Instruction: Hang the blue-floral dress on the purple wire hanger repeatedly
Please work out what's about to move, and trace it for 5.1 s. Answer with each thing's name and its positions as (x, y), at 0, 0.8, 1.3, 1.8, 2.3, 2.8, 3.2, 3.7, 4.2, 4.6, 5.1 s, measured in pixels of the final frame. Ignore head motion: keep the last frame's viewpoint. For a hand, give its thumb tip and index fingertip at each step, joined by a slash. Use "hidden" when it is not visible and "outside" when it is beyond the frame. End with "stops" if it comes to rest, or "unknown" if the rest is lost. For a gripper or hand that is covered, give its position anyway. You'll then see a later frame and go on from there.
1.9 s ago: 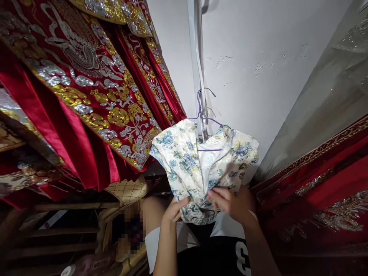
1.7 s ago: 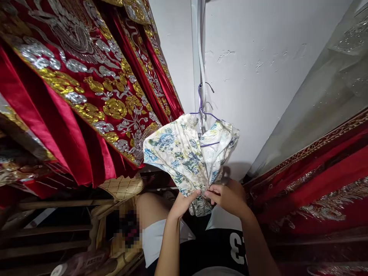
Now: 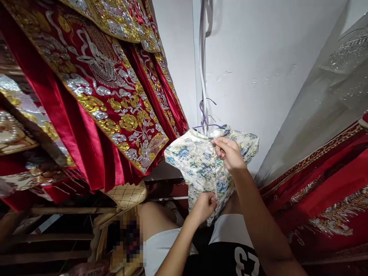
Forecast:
blue-floral dress: (208, 169) (201, 161) (208, 179) (220, 198) (209, 190) (206, 181) (204, 174) (204, 172) (204, 170) (216, 156) (154, 220)
purple wire hanger: (206, 126) (206, 126) (206, 126) (206, 126) (206, 126) (206, 126) (206, 126) (204, 126) (203, 126) (182, 120) (154, 173)
left hand: (217, 200)/(217, 203) (154, 146)/(157, 148) (181, 174)/(183, 176) (222, 194)/(223, 187) (189, 199)/(189, 198) (170, 169)/(172, 174) (178, 146)/(182, 136) unknown
right hand: (212, 140)/(212, 144) (212, 175)/(215, 181) (212, 212)/(217, 216) (224, 177)/(203, 189) (218, 160)/(212, 152) (226, 154)/(219, 154) (230, 155)/(223, 144) unknown

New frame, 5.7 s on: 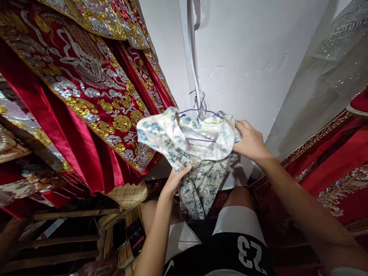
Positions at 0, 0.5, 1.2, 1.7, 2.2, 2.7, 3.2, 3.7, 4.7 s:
blue-floral dress: (195, 157) (204, 171) (201, 166) (206, 160) (211, 163) (209, 155) (212, 170) (215, 207) (201, 184)
purple wire hanger: (200, 115) (205, 125) stops
left hand: (187, 164)/(184, 157) (203, 189)/(198, 179) (187, 186)/(178, 184) (214, 193)/(214, 197) (203, 162)/(201, 154) (164, 130)/(168, 134) (179, 170)/(182, 170) (224, 190)/(224, 184) (171, 177)/(173, 177)
right hand: (229, 140)/(230, 121) (229, 178)/(227, 177) (213, 186)/(214, 200) (214, 160)/(214, 171) (207, 139)/(207, 151) (212, 156)/(217, 165) (216, 193)/(221, 205) (219, 175)/(205, 182) (231, 155)/(221, 146)

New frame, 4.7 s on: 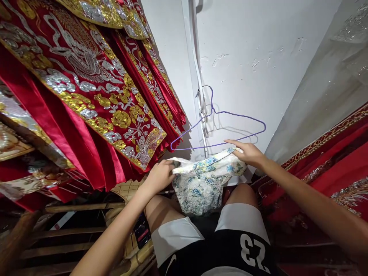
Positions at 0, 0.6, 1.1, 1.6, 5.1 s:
blue-floral dress: (204, 181) (208, 169) (209, 165) (211, 161) (199, 171)
purple wire hanger: (216, 127) (216, 127) (212, 123) (206, 117) hidden
left hand: (174, 174)/(175, 174) (184, 134)/(190, 130) unknown
right hand: (235, 151)/(225, 142) (244, 155)/(235, 132) unknown

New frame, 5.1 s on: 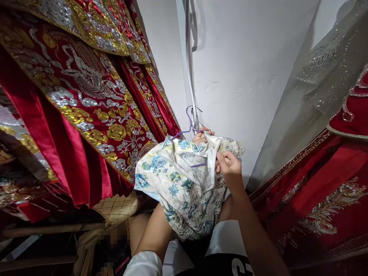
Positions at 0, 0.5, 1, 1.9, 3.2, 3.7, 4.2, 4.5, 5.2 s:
blue-floral dress: (190, 184) (190, 180) (198, 177) (201, 168) (192, 168) (202, 183) (210, 221) (203, 215) (195, 191)
right hand: (216, 151)/(217, 158) (199, 180)/(195, 173) (208, 188)/(209, 195) (199, 187)/(201, 199) (198, 186)/(199, 196) (200, 199)/(202, 210) unknown

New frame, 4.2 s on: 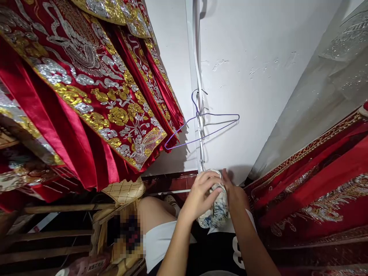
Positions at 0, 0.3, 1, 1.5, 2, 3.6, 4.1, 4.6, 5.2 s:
blue-floral dress: (215, 207) (207, 201) (199, 179) (208, 180) (208, 175) hidden (216, 150) (174, 224) (188, 178)
purple wire hanger: (200, 127) (200, 127) (200, 127) (200, 127) (200, 127) (200, 127) (181, 118) (165, 179) (205, 139)
left hand: (222, 189)/(225, 184) (206, 199)/(206, 191) (172, 182)/(169, 189) (177, 170)/(173, 174) (168, 156)/(173, 156) unknown

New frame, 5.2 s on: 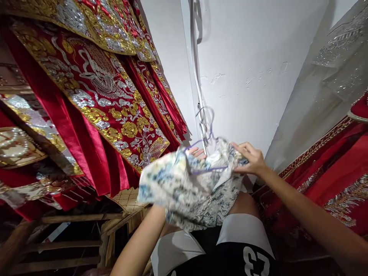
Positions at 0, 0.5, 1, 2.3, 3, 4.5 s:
blue-floral dress: (193, 184) (199, 169) (202, 170) (198, 166) (206, 165) (206, 163)
purple wire hanger: (207, 146) (203, 129) (207, 129) stops
left hand: (191, 152)/(197, 149) (196, 180)/(190, 173) (208, 200)/(201, 187) (196, 195)/(189, 189) (217, 208)/(216, 217) (161, 162)/(161, 167)
right hand: (230, 167)/(229, 144) (222, 150)/(218, 133) (228, 182)/(225, 186) (215, 189)/(222, 200) (218, 174)/(219, 184) (220, 177)/(226, 187)

